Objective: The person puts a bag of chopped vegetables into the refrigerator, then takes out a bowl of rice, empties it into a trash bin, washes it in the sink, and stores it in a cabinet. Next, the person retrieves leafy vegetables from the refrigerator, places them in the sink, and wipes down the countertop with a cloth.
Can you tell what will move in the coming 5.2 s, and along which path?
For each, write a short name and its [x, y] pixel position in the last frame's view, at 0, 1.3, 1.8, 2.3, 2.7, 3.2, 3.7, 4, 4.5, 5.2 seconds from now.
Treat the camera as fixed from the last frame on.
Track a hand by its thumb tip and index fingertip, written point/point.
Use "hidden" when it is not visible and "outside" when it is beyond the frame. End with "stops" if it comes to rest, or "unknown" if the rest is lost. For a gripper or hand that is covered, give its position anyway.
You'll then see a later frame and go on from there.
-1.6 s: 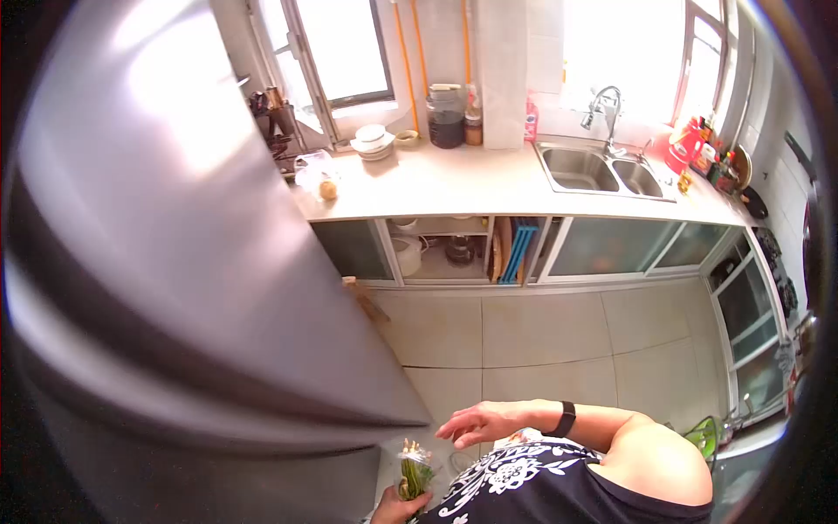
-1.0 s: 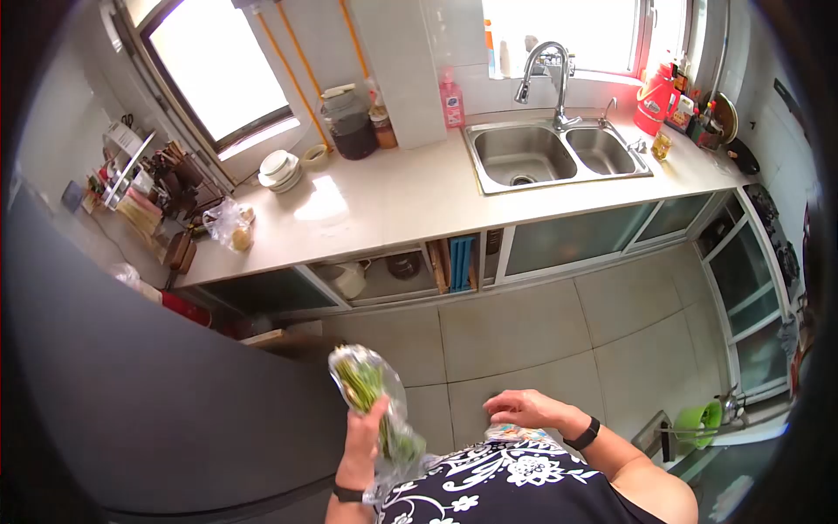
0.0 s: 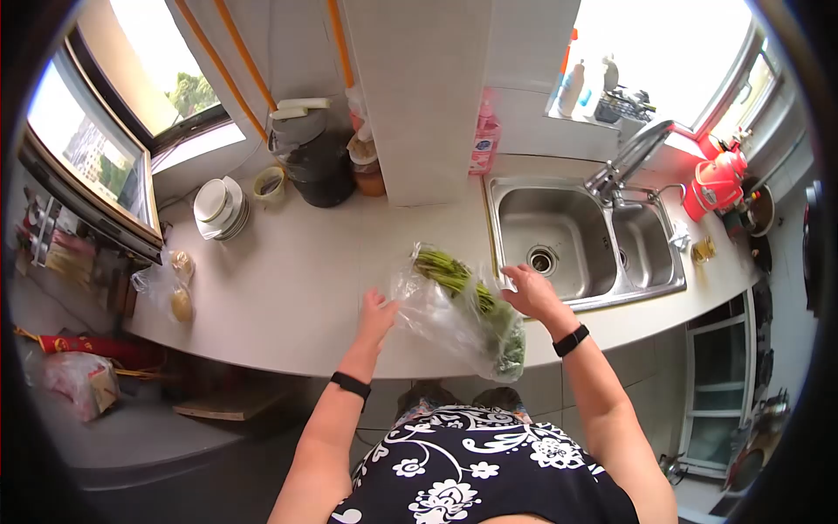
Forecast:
bunch of leafy green vegetables: [474, 296] [476, 266] [470, 275] [459, 280] [500, 279] [594, 279] [645, 237] [630, 212] [642, 202] [633, 238]
clear plastic bag: [453, 318] [456, 311] [463, 319] [453, 324] [479, 310] [500, 278] [553, 262] [552, 267] [544, 257] [544, 257]
left hand: [393, 298]/[381, 285] [414, 310]/[388, 268] [425, 258]/[411, 245] [431, 255]/[430, 260] [451, 237]/[446, 238] [464, 207]/[462, 214] [539, 195]/[539, 200] [551, 209]/[544, 204] [552, 257]/[555, 233] [435, 271]/[414, 249]
right hand: [503, 286]/[505, 269] [488, 234]/[475, 229] [485, 264]/[486, 253] [461, 290]/[468, 253] [507, 286]/[499, 273] [613, 259]/[607, 253] [655, 223]/[655, 216] [638, 198]/[643, 187] [649, 180]/[648, 173] [643, 221]/[647, 210]

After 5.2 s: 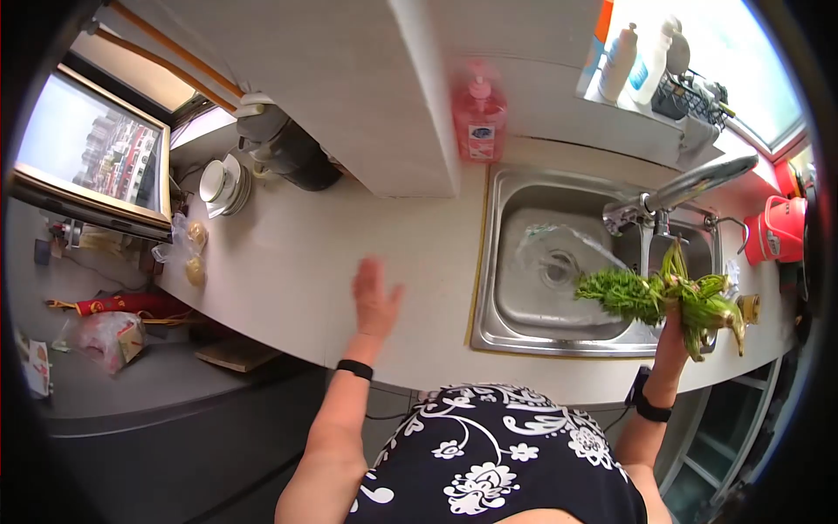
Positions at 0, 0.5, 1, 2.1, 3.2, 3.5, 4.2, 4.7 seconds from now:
bunch of leafy green vegetables: [657, 296] [615, 300] [568, 294] stops
light gray cleaning cloth: [698, 139] [698, 139] [698, 139] [698, 139] [720, 124] [800, 177] [378, 371] [364, 314]
left hand: [400, 283]/[379, 258] [533, 350]/[541, 303] [474, 336]/[477, 327] [524, 354]/[530, 332] [517, 368]/[524, 347] [512, 366]/[523, 342] [366, 412]/[366, 403] [343, 376]/[336, 364]
right hand: [669, 295]/[682, 279] [608, 299]/[622, 282] [619, 295]/[626, 276] [734, 129]/[732, 130] [743, 118]/[740, 118] unknown

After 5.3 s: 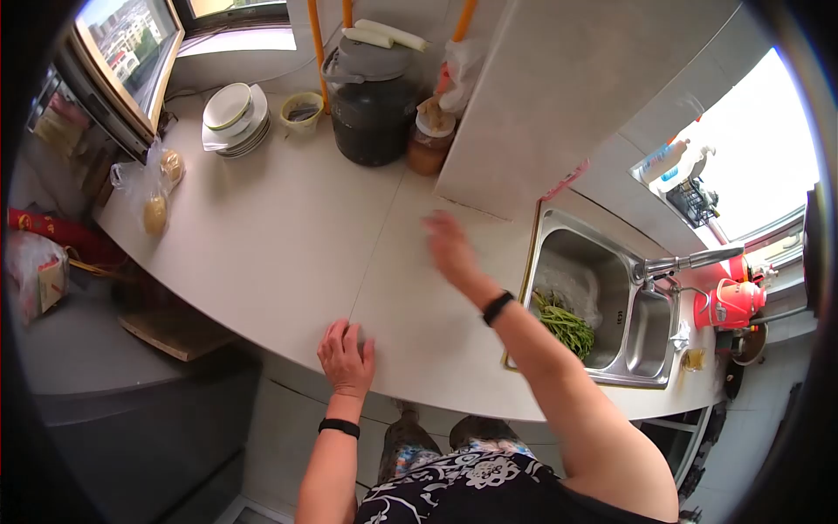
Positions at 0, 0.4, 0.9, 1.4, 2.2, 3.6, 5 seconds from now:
light gray cleaning cloth: [432, 225] [536, 237] [486, 216] [516, 243] [621, 403] [660, 331] [662, 313]
left hand: [369, 337]/[356, 323] [369, 337]/[357, 322] [366, 338]/[356, 323] [368, 337]/[358, 322] [366, 341]/[360, 325] [498, 387]/[507, 373] [640, 321]/[639, 315]
right hand: [440, 236]/[436, 220] [531, 250]/[527, 233] [499, 230]/[488, 218] [503, 277]/[509, 252] [617, 409]/[624, 393] [672, 330]/[669, 326] [671, 311]/[667, 304]

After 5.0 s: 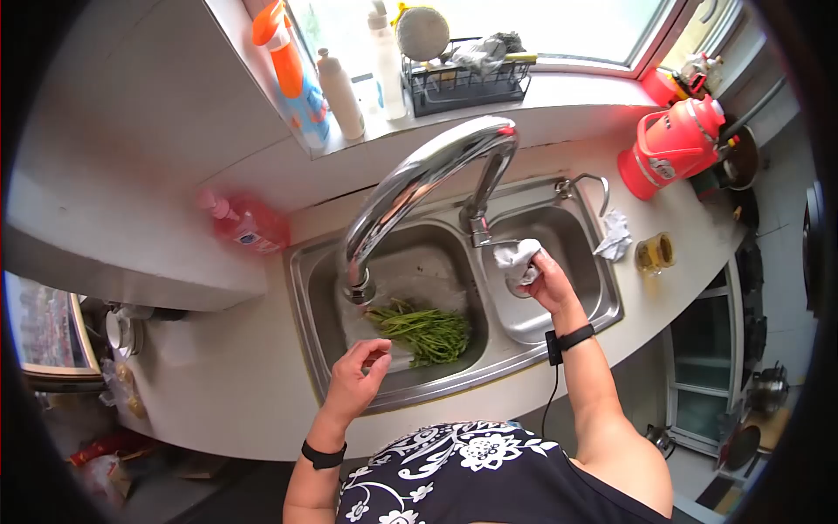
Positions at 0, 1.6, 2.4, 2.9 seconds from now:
light gray cleaning cloth: [519, 261] [474, 335] [484, 109] [474, 113]
left hand: [386, 355]/[388, 344] [434, 382]/[449, 356] [333, 398]/[335, 389] [354, 384]/[360, 381]
right hand: [531, 252]/[523, 243] [501, 314]/[500, 305] [485, 97]/[487, 78] [410, 305]/[415, 298]

